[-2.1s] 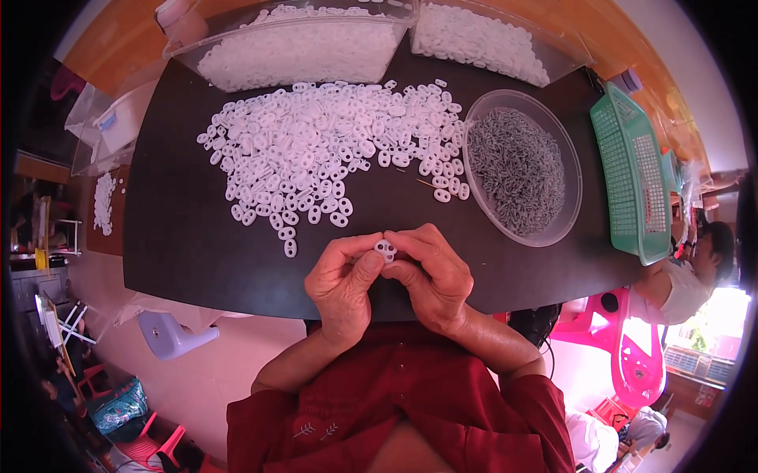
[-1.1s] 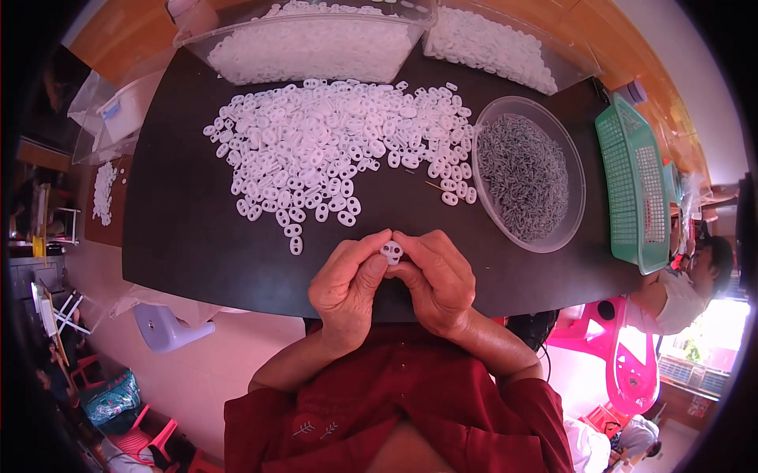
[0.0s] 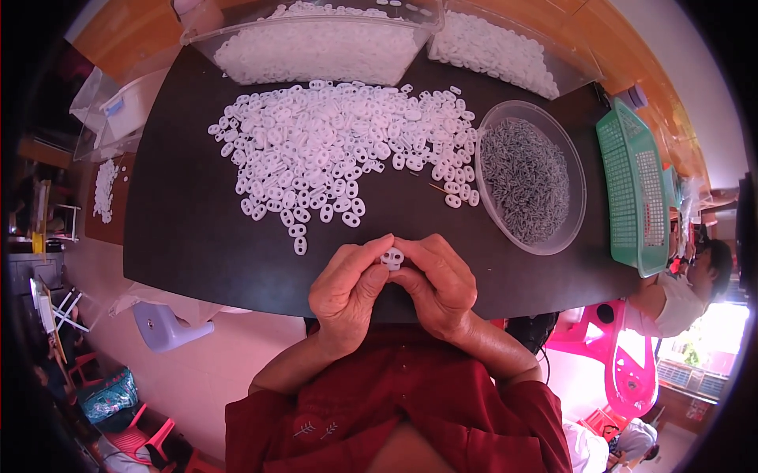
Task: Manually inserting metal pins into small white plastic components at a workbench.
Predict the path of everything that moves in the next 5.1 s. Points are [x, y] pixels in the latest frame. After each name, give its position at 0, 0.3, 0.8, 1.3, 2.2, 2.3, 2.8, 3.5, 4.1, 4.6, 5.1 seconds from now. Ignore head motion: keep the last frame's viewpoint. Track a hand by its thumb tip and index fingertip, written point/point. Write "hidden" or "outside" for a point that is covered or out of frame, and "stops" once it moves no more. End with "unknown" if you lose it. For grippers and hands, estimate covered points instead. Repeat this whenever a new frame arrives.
white plastic cord lock: [392, 258] [392, 258] [391, 262] [391, 263] [394, 264] [398, 258] [543, 15] hidden hidden hidden hidden
small metal spring pin: [413, 174] [413, 174] [413, 174] [413, 174] [413, 174] [413, 174] [413, 174] [413, 174] [413, 178] [412, 180] [399, 217]
left hand: [387, 267]/[385, 239] [389, 268]/[386, 238] [387, 269]/[384, 243] [386, 267]/[384, 245] [386, 266]/[386, 246] [389, 266]/[390, 244] [365, 174]/[375, 165] [379, 200]/[389, 192] [371, 246]/[370, 229] [371, 248]/[371, 235] [370, 241]/[371, 227]
right hand: [390, 272]/[400, 240] [389, 273]/[398, 239] [387, 278]/[399, 244] [386, 278]/[399, 244] [391, 273]/[399, 250] [404, 262]/[408, 244] [543, 16]/[549, 7] [500, 31]/[495, 17] [421, 175]/[423, 174] [426, 184]/[428, 180] [410, 217]/[414, 213]

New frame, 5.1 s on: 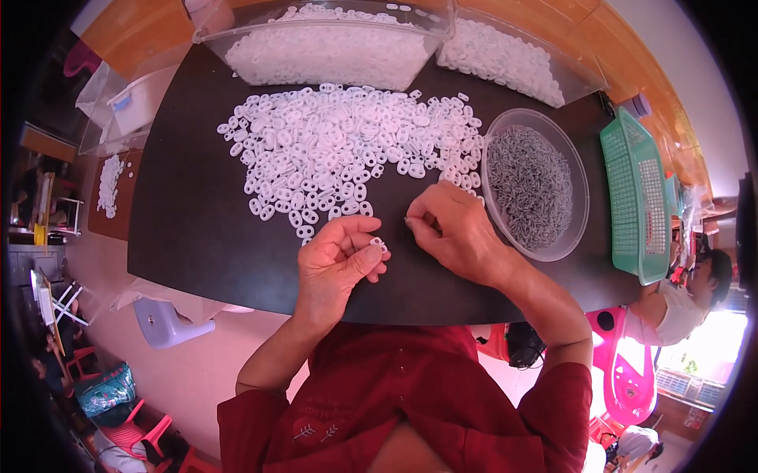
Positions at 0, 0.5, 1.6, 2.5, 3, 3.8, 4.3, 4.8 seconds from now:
small white plastic insert: [378, 245] [391, 252] hidden [386, 251] [389, 251] [334, 249] [357, 251] [387, 250]
small metal spring pin: [406, 221] [400, 252] [399, 254] [394, 251] [394, 249] [340, 243] [365, 246] [395, 244]
white oval two-hole plastic shell: [358, 222] [358, 222] [358, 222] [358, 222] [358, 222] [356, 220] [387, 227] [409, 236]
left hand: [377, 245]/[378, 231] [394, 257]/[392, 241] unknown
right hand: [416, 221]/[420, 217] [410, 256]/[409, 247] [405, 257]/[405, 248] [402, 253]/[403, 245] [400, 251]/[403, 246] [372, 222]/[368, 209] [394, 228]/[392, 223] [418, 233]/[407, 224]

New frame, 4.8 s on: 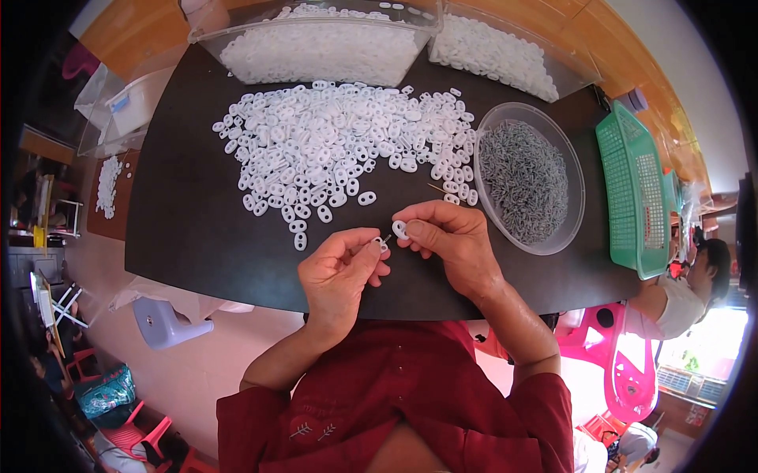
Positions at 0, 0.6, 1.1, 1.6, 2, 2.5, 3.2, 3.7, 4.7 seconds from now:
white oval two-hole plastic shell: [400, 229] [389, 232] [384, 235] [383, 234] [385, 237] [384, 237] [381, 240] stops
left hand: [374, 244]/[377, 234] [373, 245]/[373, 234] [373, 242]/[374, 230] [375, 243]/[375, 217] [376, 245]/[376, 221] [377, 246]/[377, 221] [376, 252]/[374, 224] stops
right hand: [409, 226]/[399, 218] [398, 230]/[390, 218] [396, 238]/[391, 224] [393, 247]/[389, 224] [391, 251]/[389, 220] [388, 256]/[388, 223] [383, 258]/[388, 227] stops

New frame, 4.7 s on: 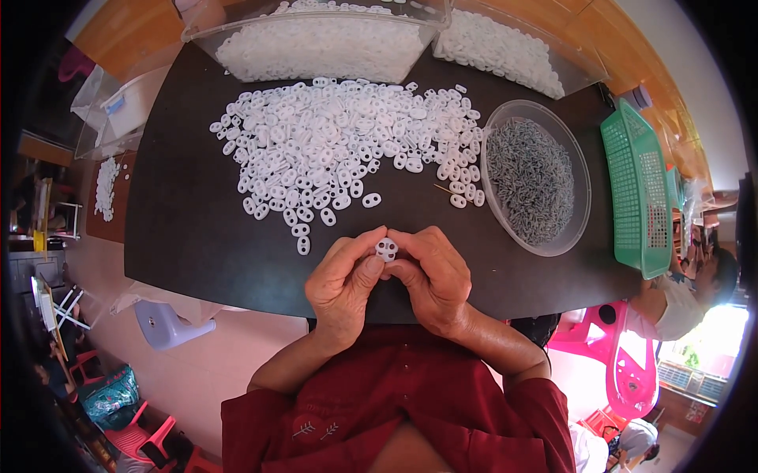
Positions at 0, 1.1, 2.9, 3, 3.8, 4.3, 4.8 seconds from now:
small white plastic insert: [385, 254] [389, 272] hidden hidden hidden hidden hidden
white oval two-hole plastic shell: [387, 247] [390, 266] [576, 12] [578, 11] hidden hidden hidden
left hand: [381, 262]/[381, 231] [386, 275]/[380, 247] [359, 231]/[361, 211] [362, 226]/[366, 206] [369, 181]/[373, 179] [377, 186]/[379, 181] [388, 189]/[389, 187]
right hand: [388, 265]/[394, 234] [385, 283]/[398, 249] [580, 19]/[584, 11] [579, 16]/[583, 8] [550, 140]/[548, 129] [497, 195]/[496, 193] [512, 192]/[513, 188]

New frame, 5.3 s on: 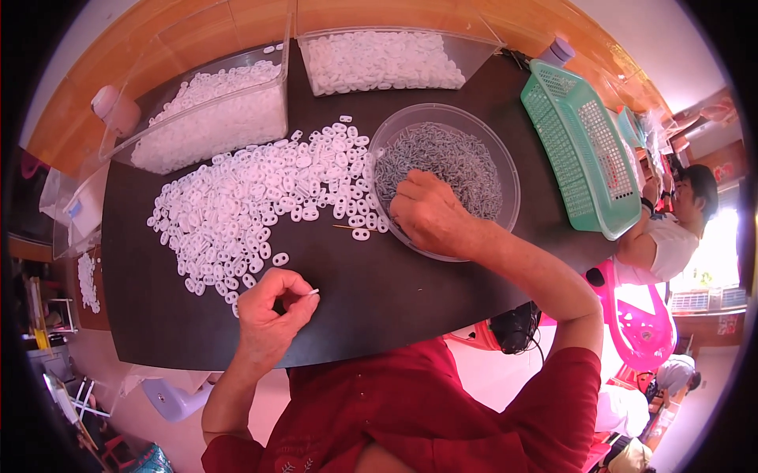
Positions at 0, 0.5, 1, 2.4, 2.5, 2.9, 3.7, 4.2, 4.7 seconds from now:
right hand: [405, 216]/[410, 217] [402, 209]/[402, 206] [348, 232]/[336, 222] [321, 281]/[312, 276] [322, 282]/[312, 278] [327, 288]/[318, 283] [332, 283]/[328, 279] stops

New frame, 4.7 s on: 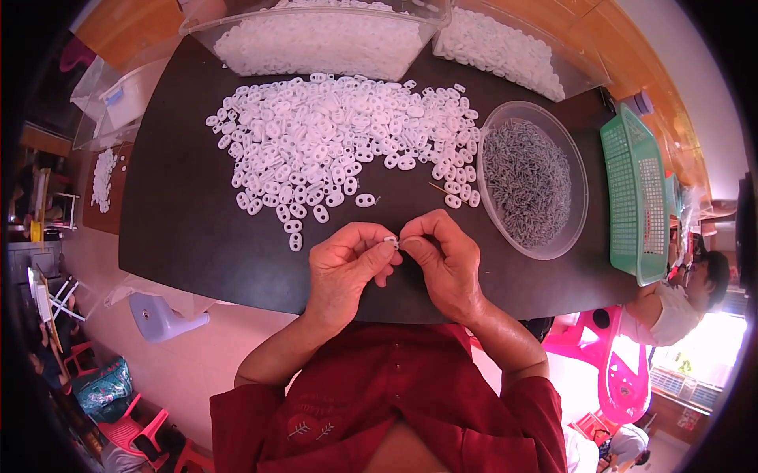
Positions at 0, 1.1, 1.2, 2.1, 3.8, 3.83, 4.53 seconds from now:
white oval two-hole plastic shell: [452, 201] [452, 201] [452, 201] [433, 225] [403, 238] stops
left hand: [386, 244]/[391, 240] [381, 244]/[386, 240] [376, 243]/[381, 241] [381, 242]/[384, 239] [393, 248]/[390, 240] [393, 248]/[389, 240] [398, 249]/[396, 223]
right hand: [411, 237]/[409, 235] [422, 235]/[424, 224] [451, 223]/[453, 207] [441, 232]/[439, 220] [414, 245]/[408, 227] stops

